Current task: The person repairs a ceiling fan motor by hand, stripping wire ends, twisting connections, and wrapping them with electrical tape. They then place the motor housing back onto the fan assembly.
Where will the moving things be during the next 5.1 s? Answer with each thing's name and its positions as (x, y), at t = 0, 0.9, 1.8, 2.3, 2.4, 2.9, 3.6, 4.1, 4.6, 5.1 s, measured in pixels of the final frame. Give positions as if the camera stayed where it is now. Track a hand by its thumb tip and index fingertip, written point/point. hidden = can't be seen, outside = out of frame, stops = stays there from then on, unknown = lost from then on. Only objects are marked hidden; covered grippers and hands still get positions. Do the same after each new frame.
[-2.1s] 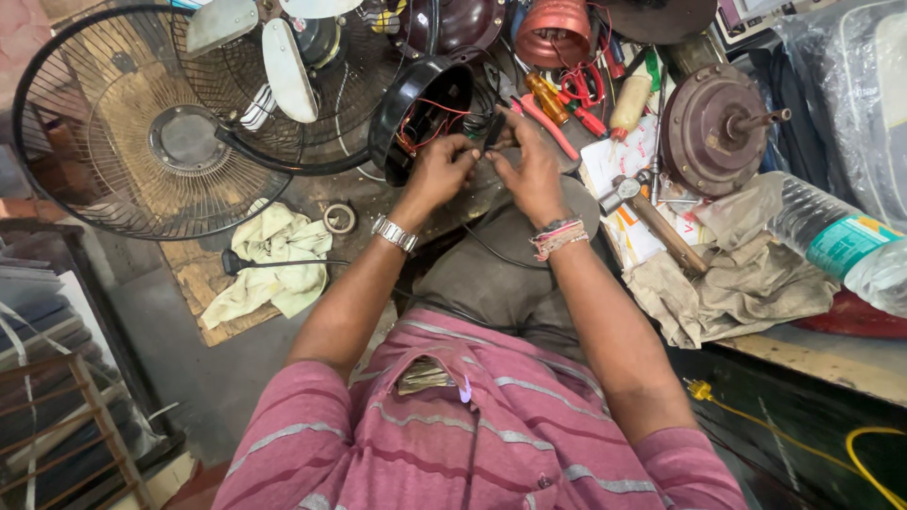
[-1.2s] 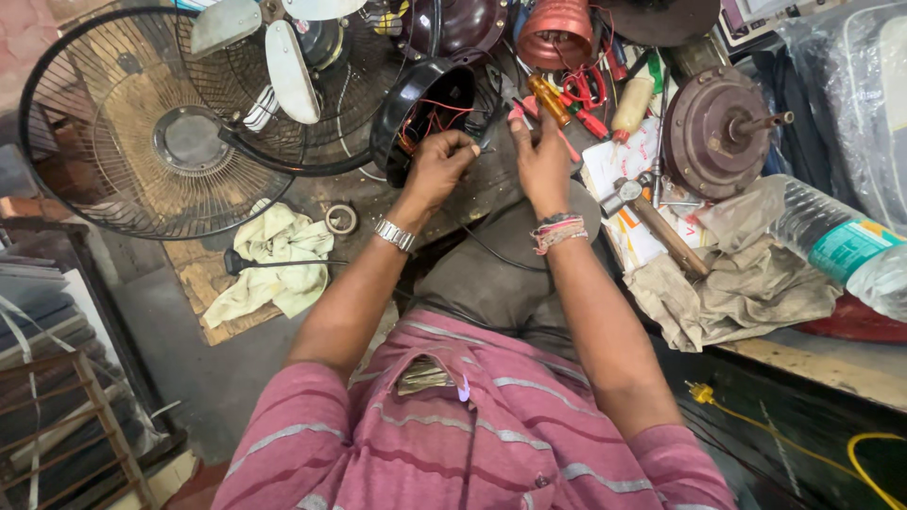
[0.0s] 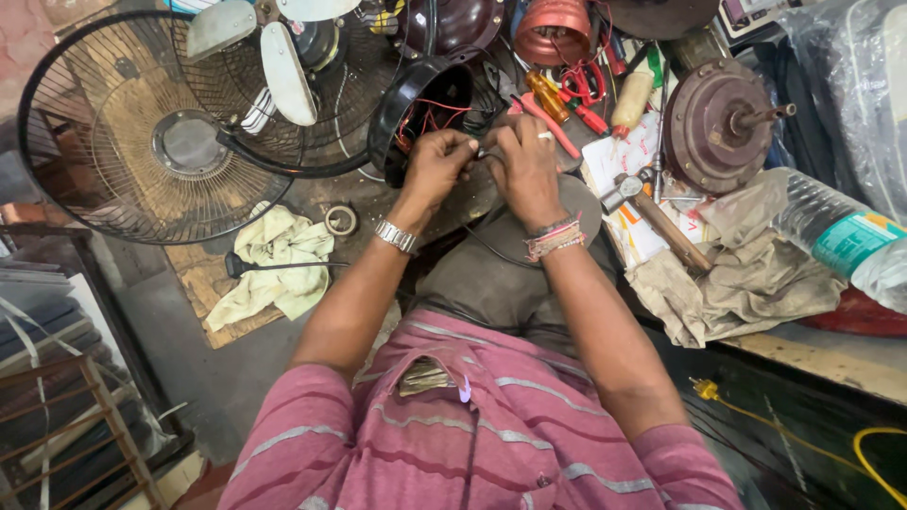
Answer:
right hand: (491, 160)/(492, 141) (487, 158)/(493, 154) (491, 165)/(495, 127) (499, 154)/(504, 127) (502, 147)/(513, 124) (503, 144)/(506, 133) (491, 160)/(498, 160) (502, 158)/(498, 146) (500, 155)/(504, 149) (489, 160)/(504, 162)

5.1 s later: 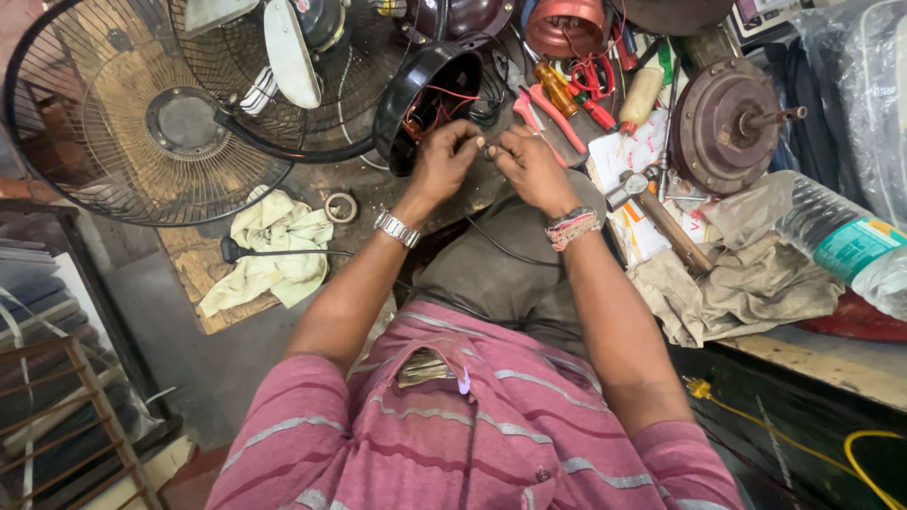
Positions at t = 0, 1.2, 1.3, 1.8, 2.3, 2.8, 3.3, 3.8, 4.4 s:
roll of black electrical tape: (340, 207) (340, 207) (340, 207) (340, 207) (340, 207) (337, 209) (444, 199) (466, 184) (473, 191)
thin red, green and black fan wires: (485, 144) (487, 141) (485, 144) (489, 133) (480, 133) (467, 133) stops
left hand: (479, 139)/(478, 139) (482, 141)/(479, 140) (480, 144)/(478, 142) (483, 130)/(482, 134) (484, 145)/(476, 124) (354, 225)/(336, 209) (448, 227)/(438, 212) (473, 206)/(462, 189) (478, 206)/(463, 193)
right hand: (491, 152)/(506, 155) (496, 151)/(499, 142) (491, 154)/(495, 146) (492, 149)/(505, 137) (497, 141)/(502, 133) (520, 128)/(522, 115) (485, 190)/(475, 161) (488, 174)/(483, 168) (511, 149)/(506, 149)

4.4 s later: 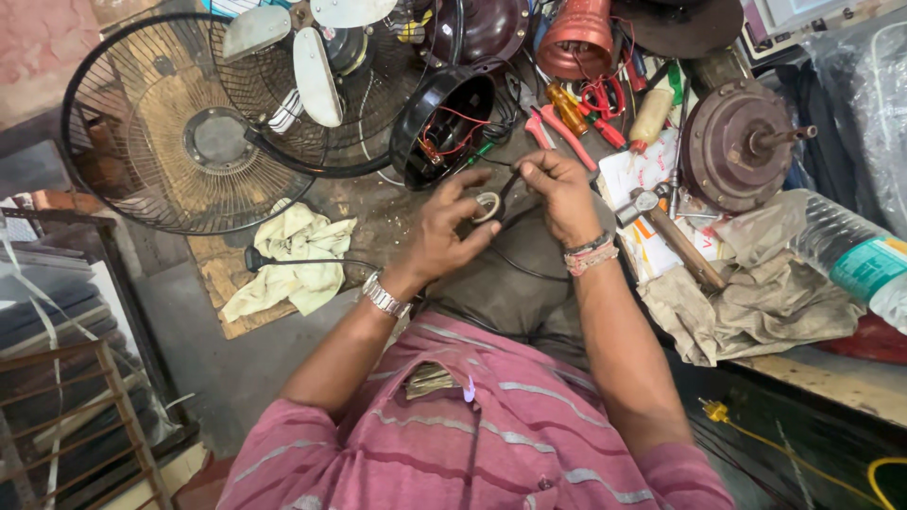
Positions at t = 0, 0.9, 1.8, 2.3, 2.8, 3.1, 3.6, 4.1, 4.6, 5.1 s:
roll of black electrical tape: (486, 207) hidden hidden (335, 207) (347, 218) stops
strip of black tape: (509, 184) (475, 233) (497, 289) (515, 190) (531, 104) (495, 104) (540, 126) (535, 126) (536, 137) (514, 163)
left hand: (491, 221)/(476, 208) (454, 219)/(446, 211) (480, 285)/(481, 292) (346, 201)/(331, 190) (425, 235)/(419, 217) (476, 190)/(463, 151) (476, 163)/(478, 148) stops
right hand: (525, 167)/(520, 167) (493, 228)/(493, 179) (510, 295)/(512, 300) (514, 214)/(517, 178) (488, 160)/(537, 98) (476, 157)/(505, 101) (500, 154)/(542, 113) (494, 158)/(535, 117) (500, 159)/(530, 134) (527, 166)/(516, 149)

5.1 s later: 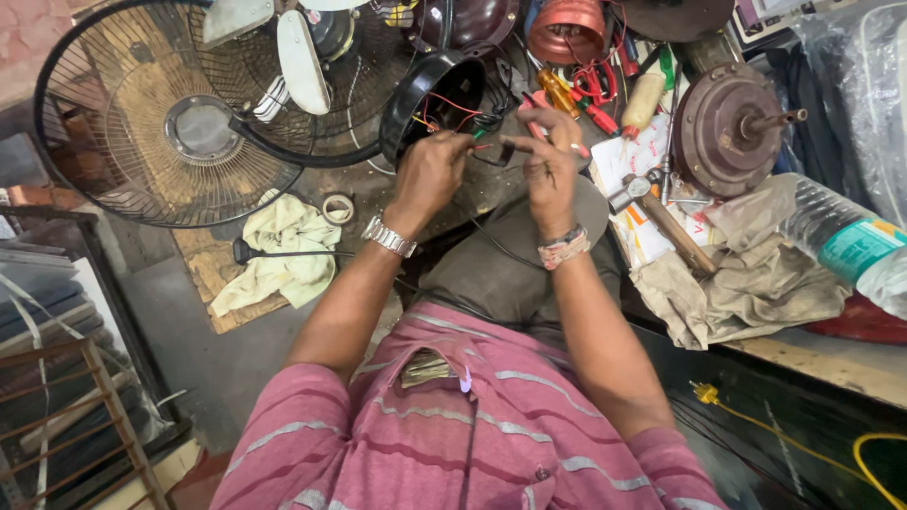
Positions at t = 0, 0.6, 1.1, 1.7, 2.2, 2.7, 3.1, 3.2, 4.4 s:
strip of black tape: (506, 152) (494, 112) (496, 111) hidden hidden hidden hidden hidden hidden
left hand: (468, 151)/(472, 143) (468, 151)/(473, 142) (469, 154)/(471, 144) (469, 153)/(467, 147) (472, 151)/(473, 144) (470, 141)/(468, 135) (468, 132)/(467, 132) (470, 132)/(470, 129) (472, 149)/(472, 142)
right hand: (519, 154)/(508, 137) (483, 151)/(496, 104) (483, 150)/(502, 106) (512, 134)/(535, 112) (484, 157)/(492, 150) (490, 153)/(500, 130) (487, 154)/(501, 129) (494, 150)/(505, 131) (489, 152)/(512, 136)

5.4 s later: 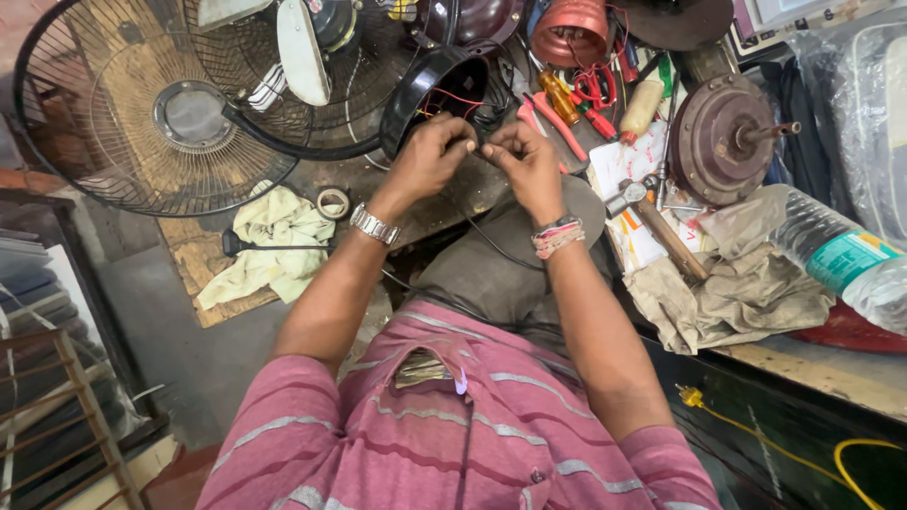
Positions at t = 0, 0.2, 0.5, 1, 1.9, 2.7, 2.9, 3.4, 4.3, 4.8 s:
thin red, green and black fan wires: (479, 146) (477, 143) (476, 147) (475, 137) (473, 138) (480, 139) (476, 136) (472, 139) (468, 142) (460, 145)
left hand: (471, 144)/(469, 140) (470, 138)/(467, 136) (469, 142)/(467, 139) (468, 134)/(469, 129) (469, 140)/(468, 133) (472, 144)/(471, 137) (470, 142)/(468, 136) (467, 182)/(459, 143) (350, 195)/(343, 179) (380, 206)/(377, 195)
right hand: (487, 146)/(492, 141) (486, 152)/(485, 142) (480, 156)/(481, 146) (484, 141)/(484, 131) (481, 147)/(487, 140) (488, 145)/(496, 138) (486, 146)/(483, 135) (474, 157)/(478, 151) (482, 142)/(486, 138) (472, 169)/(487, 156)

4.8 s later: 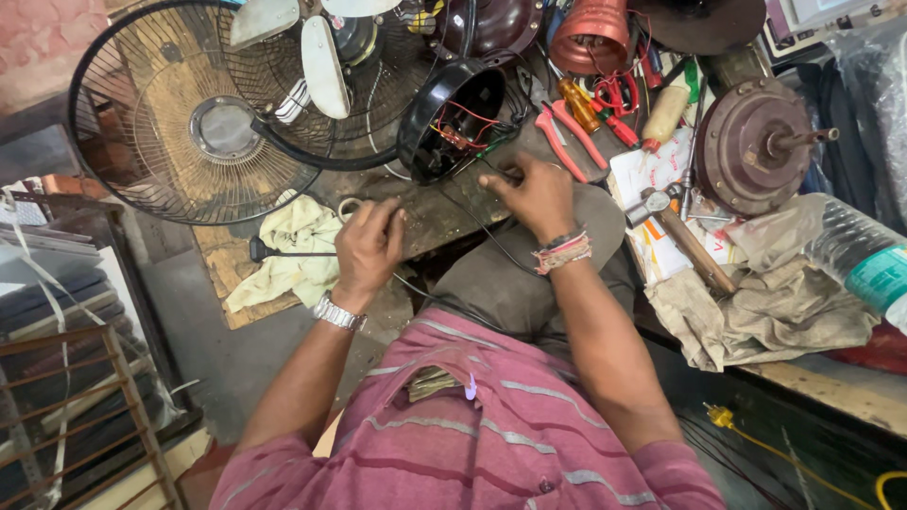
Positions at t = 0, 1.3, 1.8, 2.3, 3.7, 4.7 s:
roll of black electrical tape: (350, 211) (350, 211) (350, 211) (350, 211) (474, 183) (435, 193)
thin red, green and black fan wires: (482, 152) (497, 139) (495, 138) (489, 145) hidden hidden
left hand: (401, 213)/(398, 202) (445, 236)/(445, 227) (445, 237)/(445, 226) (416, 226)/(412, 202) (487, 205)/(476, 189) (454, 186)/(448, 182)
right hand: (494, 175)/(508, 163) (527, 149)/(527, 125) (524, 149)/(521, 125) (554, 140)/(574, 108) (498, 184)/(494, 169) (498, 198)/(487, 172)

